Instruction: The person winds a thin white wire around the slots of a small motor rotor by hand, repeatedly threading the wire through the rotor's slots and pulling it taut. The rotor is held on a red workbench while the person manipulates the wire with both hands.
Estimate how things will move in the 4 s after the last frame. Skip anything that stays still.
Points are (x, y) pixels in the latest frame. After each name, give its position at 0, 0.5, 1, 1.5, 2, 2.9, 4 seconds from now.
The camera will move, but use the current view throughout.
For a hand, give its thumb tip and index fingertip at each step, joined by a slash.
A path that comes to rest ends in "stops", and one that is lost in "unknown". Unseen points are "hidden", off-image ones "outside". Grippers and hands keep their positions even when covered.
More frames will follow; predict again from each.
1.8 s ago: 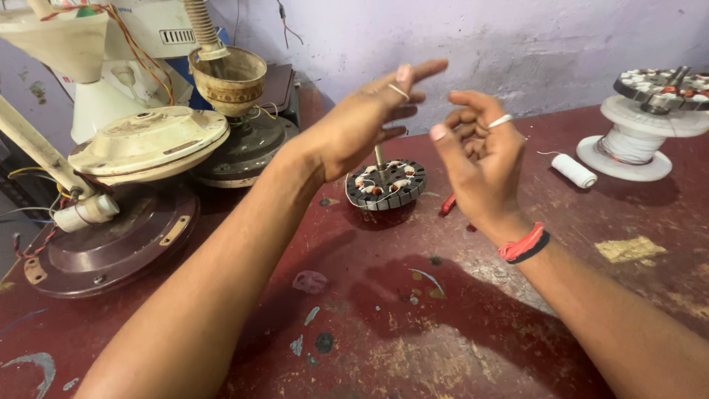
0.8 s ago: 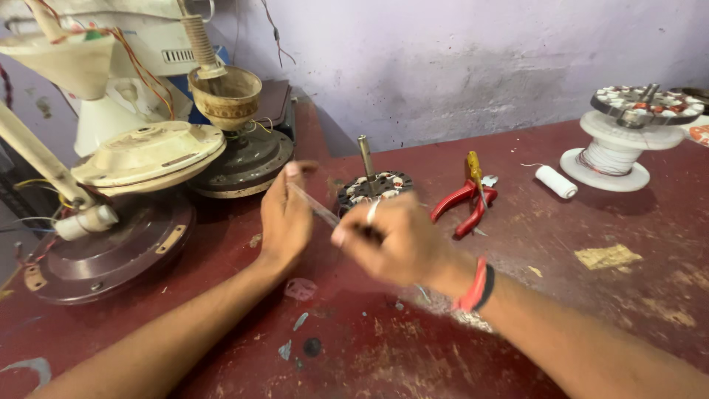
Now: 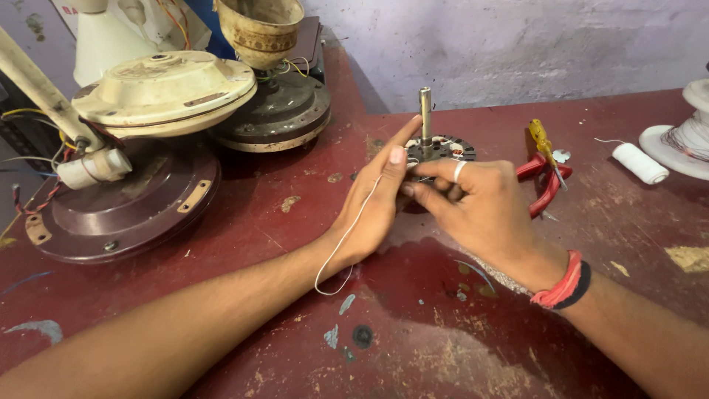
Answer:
thin white wire: (338, 249) (328, 194) (335, 186) (353, 190) (365, 211) (358, 237) (367, 273)
left hand: (398, 147)/(417, 116) (380, 147)/(405, 142) (399, 161)/(421, 186) (401, 156)/(408, 182) (405, 167)/(402, 192) (390, 166)/(385, 205) (401, 180)/(393, 202)
right hand: (413, 188)/(416, 168) (442, 160)/(440, 149) (436, 170)/(434, 160) (482, 121)/(476, 120) (474, 124)/(470, 123) (438, 180)/(438, 171) (438, 191)/(439, 182)

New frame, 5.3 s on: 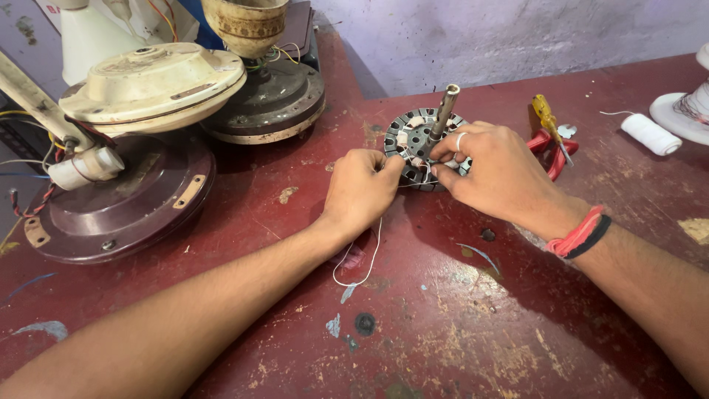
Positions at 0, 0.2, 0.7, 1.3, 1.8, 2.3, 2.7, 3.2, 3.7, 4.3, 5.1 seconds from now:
thin white wire: (372, 257) (374, 255) (373, 255) (375, 251) (369, 261) (405, 210) (408, 207) (403, 208) (410, 174) (423, 163) (390, 263)
left hand: (395, 158)/(390, 180) (397, 157)/(390, 180) (404, 159)/(400, 176) (409, 167)/(400, 183) (417, 186)/(419, 189) (421, 172)/(430, 156) (425, 173)/(427, 158) (424, 164)/(428, 166) (396, 152)/(394, 158) (391, 167)/(392, 172) (421, 184)/(422, 183)

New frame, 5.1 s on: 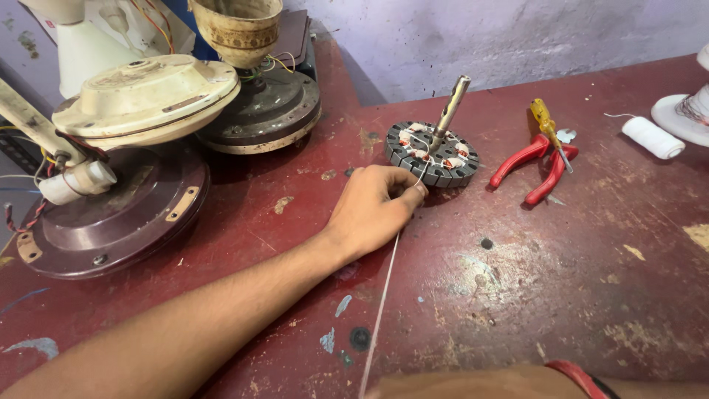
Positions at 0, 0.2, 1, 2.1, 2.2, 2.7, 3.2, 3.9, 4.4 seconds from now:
thin white wire: (390, 272) (371, 279) (375, 276) (368, 296) (369, 297) (370, 297) (371, 300) (476, 159) (496, 184)
left hand: (420, 190)/(420, 190) (402, 191)/(419, 185) (421, 170)/(423, 191) (406, 177)/(412, 198) (406, 178)/(413, 198) (401, 171)/(407, 191) (402, 170)/(407, 191) (400, 192)/(403, 212) (445, 253)/(419, 238)

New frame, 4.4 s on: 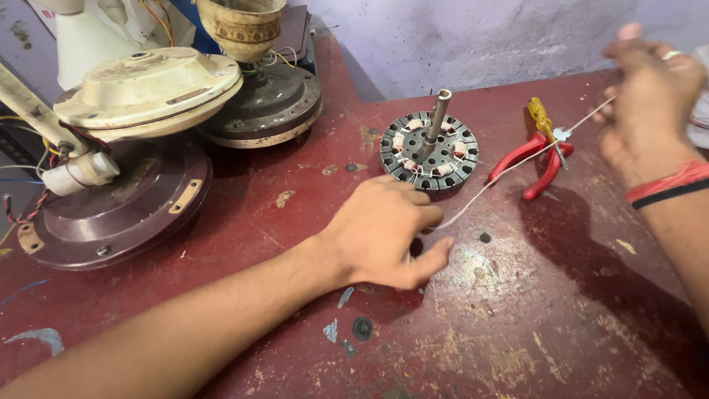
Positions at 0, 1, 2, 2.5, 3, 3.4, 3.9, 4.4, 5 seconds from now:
thin white wire: (493, 181) (432, 175) (409, 219) (422, 218) (411, 218) (420, 173) (406, 221) (403, 220) (387, 214)
left hand: (443, 247)/(417, 234) (440, 201)/(440, 206) (395, 167)/(396, 191) (422, 168)/(420, 165) (406, 159)/(405, 174) (413, 181)/(408, 190) (409, 187)/(392, 202) (400, 177)/(389, 201) (378, 157)/(372, 188)
right hand: (634, 24)/(618, 52) (433, 146)/(439, 138) (410, 190)/(406, 184) (435, 173)/(427, 163) (436, 189)/(431, 173) (437, 179)/(437, 166) (448, 158)/(445, 147) (426, 186)/(418, 163) (422, 183)/(414, 163)

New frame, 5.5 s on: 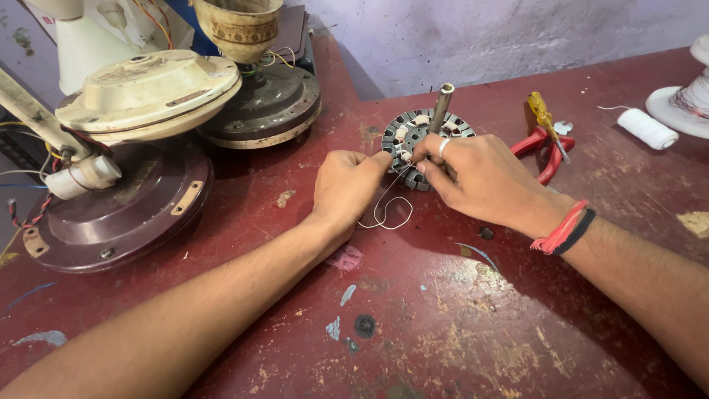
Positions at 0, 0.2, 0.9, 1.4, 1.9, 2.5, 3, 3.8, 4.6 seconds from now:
left hand: (383, 156)/(370, 191) (382, 153)/(372, 189) (393, 154)/(381, 188) (398, 147)/(402, 174) (385, 136)/(374, 169) (390, 144)/(385, 166) (391, 144)/(388, 164) (399, 155)/(390, 169) (394, 150)/(385, 167)
right hand: (422, 169)/(419, 158) (417, 173)/(408, 154) (418, 155)/(419, 149) (419, 154)/(421, 148) (416, 154)/(419, 150) (416, 153)/(419, 149) (416, 155)/(419, 149) (427, 159)/(421, 147) (410, 163)/(412, 154)

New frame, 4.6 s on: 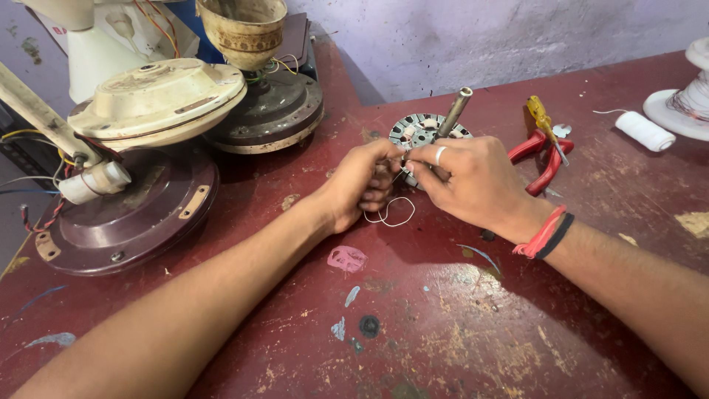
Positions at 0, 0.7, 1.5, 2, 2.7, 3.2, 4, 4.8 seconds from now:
thin white wire: (391, 212) (388, 206) (386, 200) (386, 203) (388, 205) (388, 204) (411, 159) (402, 161)
left hand: (396, 153)/(387, 170) (389, 145)/(392, 167) (372, 138)/(374, 171) (367, 141)/(368, 177) (392, 158)/(391, 175) (401, 152)/(397, 177) (404, 167)/(420, 148) (399, 160)/(394, 158)
right hand: (411, 166)/(413, 157) (432, 149)/(433, 126) (427, 168)/(433, 165) (419, 186)/(427, 177) (429, 158)/(423, 144) (426, 150)/(431, 149) (434, 150)/(431, 153) (418, 165)/(412, 126)

